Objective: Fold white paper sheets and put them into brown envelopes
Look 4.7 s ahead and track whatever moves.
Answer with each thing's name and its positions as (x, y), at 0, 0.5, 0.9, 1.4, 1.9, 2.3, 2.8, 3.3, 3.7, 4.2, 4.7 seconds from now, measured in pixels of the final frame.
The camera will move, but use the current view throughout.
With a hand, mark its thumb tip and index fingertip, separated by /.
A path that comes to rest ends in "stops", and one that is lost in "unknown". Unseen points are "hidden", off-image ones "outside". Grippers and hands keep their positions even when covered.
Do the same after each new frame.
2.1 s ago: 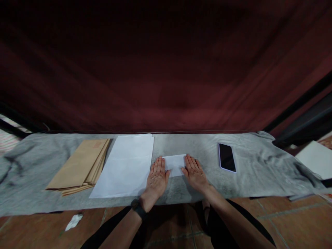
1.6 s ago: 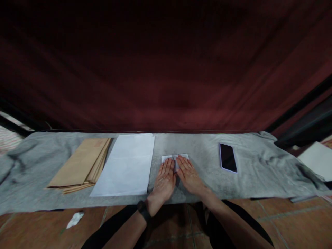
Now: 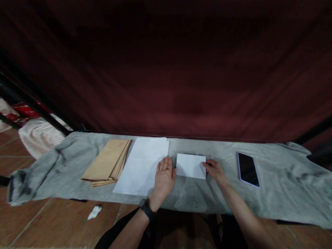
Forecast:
small folded white paper: (191, 166) (192, 160) (191, 159) (202, 156) stops
creased white paper sheet: (145, 165) (145, 165) (145, 165) (149, 165) (155, 161) (160, 166) (176, 168) (182, 170) (183, 174) (190, 171) (189, 171)
left hand: (173, 170)/(169, 160) (142, 163)/(129, 156) (140, 163)/(126, 157) (130, 162)/(126, 161) (141, 154)/(139, 152) (159, 157)/(157, 154) (166, 160)/(165, 156) (165, 168)/(166, 166) (169, 169)/(168, 167) (171, 178)/(173, 174) (171, 171)/(171, 171)
right hand: (203, 164)/(203, 167) (204, 162)/(206, 156) (200, 165)/(197, 159) (197, 168)/(191, 163) (188, 167)/(185, 165) (187, 166)/(179, 166) (187, 172)/(184, 168) (204, 173)/(198, 165) (207, 181)/(195, 173) (207, 186)/(201, 183) (207, 176)/(206, 166)

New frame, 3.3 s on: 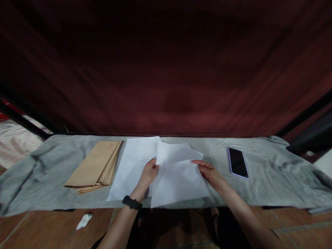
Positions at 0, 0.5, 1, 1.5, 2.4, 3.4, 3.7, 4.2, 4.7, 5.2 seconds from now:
creased white paper sheet: (177, 169) (177, 172) (184, 169) (184, 169) (184, 170) (184, 170) (184, 171) (185, 170) (184, 169) (185, 165)
left hand: (159, 167)/(161, 165) (163, 169)/(162, 167) (166, 178)/(168, 174) (165, 170)/(166, 170) (181, 176)/(183, 163) (182, 170)/(183, 157) (179, 169)/(179, 157) (175, 173)/(171, 163) (173, 188)/(179, 173) (174, 174)/(178, 173)
right hand: (198, 170)/(193, 162) (201, 177)/(189, 171) (201, 182)/(196, 179) (201, 172)/(200, 162) (181, 174)/(179, 162) (185, 168)/(183, 158) (186, 169)/(186, 159) (201, 171)/(202, 161) (202, 187)/(192, 172) (204, 181)/(194, 169)

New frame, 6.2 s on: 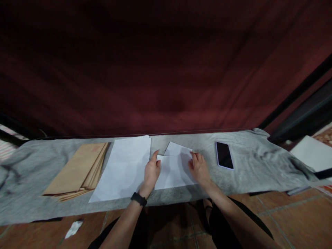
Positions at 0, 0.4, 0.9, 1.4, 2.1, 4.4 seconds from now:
small folded white paper: (178, 150) (178, 150) (178, 150) (178, 150) (177, 154) (170, 154)
creased white paper sheet: (175, 172) (176, 172) (176, 173) (176, 174) (131, 160) (123, 167)
brown envelope: (75, 168) (75, 168) (75, 168) (75, 168) (75, 168) (137, 150)
left hand: (158, 162)/(157, 152) (175, 169)/(173, 158) (173, 174)/(169, 161) (163, 165)/(162, 155) (118, 162)/(117, 158) (136, 160)/(131, 162)
right hand: (190, 162)/(189, 153) (177, 175)/(172, 164) (182, 174)/(180, 162) (191, 165)/(192, 157) (190, 154)/(190, 149) (185, 153)/(181, 148)

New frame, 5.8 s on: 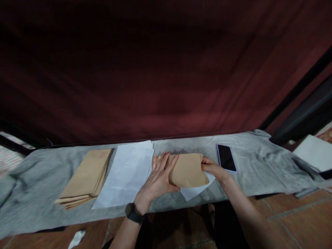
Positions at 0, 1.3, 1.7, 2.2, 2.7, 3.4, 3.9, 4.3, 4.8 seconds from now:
small folded white paper: (197, 189) (203, 154) (200, 161) (197, 159) (194, 158) hidden hidden hidden hidden
brown envelope: (183, 171) (170, 165) (169, 166) (172, 168) (175, 169) (176, 169) (177, 167) (179, 155) (175, 157)
left hand: (177, 189)/(177, 157) (166, 179)/(165, 155) (163, 178)/(165, 155) (166, 183)/(168, 158) (169, 182)/(172, 158) (171, 182)/(175, 158) (173, 183)/(176, 159) (170, 163)/(165, 161) (185, 173)/(182, 169)
right hand: (196, 168)/(191, 167) (211, 151)/(213, 142) (206, 157)/(206, 155) unknown

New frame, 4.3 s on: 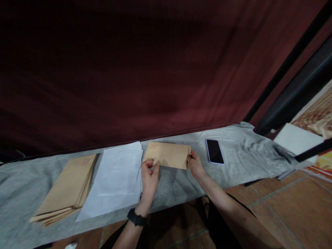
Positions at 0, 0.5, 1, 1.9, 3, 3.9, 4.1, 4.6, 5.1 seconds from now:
brown envelope: (167, 155) (164, 157) (164, 161) (163, 159) (165, 162) (166, 162) (166, 162) (165, 161) (181, 146)
left hand: (158, 163)/(154, 162) (174, 171)/(172, 168) unknown
right hand: (185, 155)/(184, 153) (179, 165)/(179, 161) (176, 183)/(169, 175) (172, 175)/(166, 168) (170, 179)/(167, 168) (180, 173)/(179, 161) (169, 194)/(165, 177) (172, 185)/(171, 172) (187, 159)/(182, 159)

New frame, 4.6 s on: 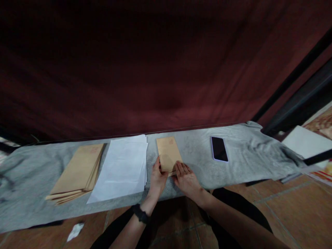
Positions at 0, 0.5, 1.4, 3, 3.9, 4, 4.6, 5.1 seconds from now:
creased white paper sheet: (122, 167) (122, 167) (122, 167) (165, 160) (167, 162) stops
brown envelope: (169, 154) (186, 141) (197, 147) stops
left hand: (167, 172)/(162, 157) (171, 158)/(175, 155) (145, 163)/(144, 157) unknown
right hand: (175, 177)/(175, 165) (191, 154)/(187, 154) (195, 168)/(188, 170) (181, 158)/(180, 153) (171, 168)/(167, 158) (171, 168)/(168, 158) (179, 166)/(180, 155) (170, 164)/(169, 155)

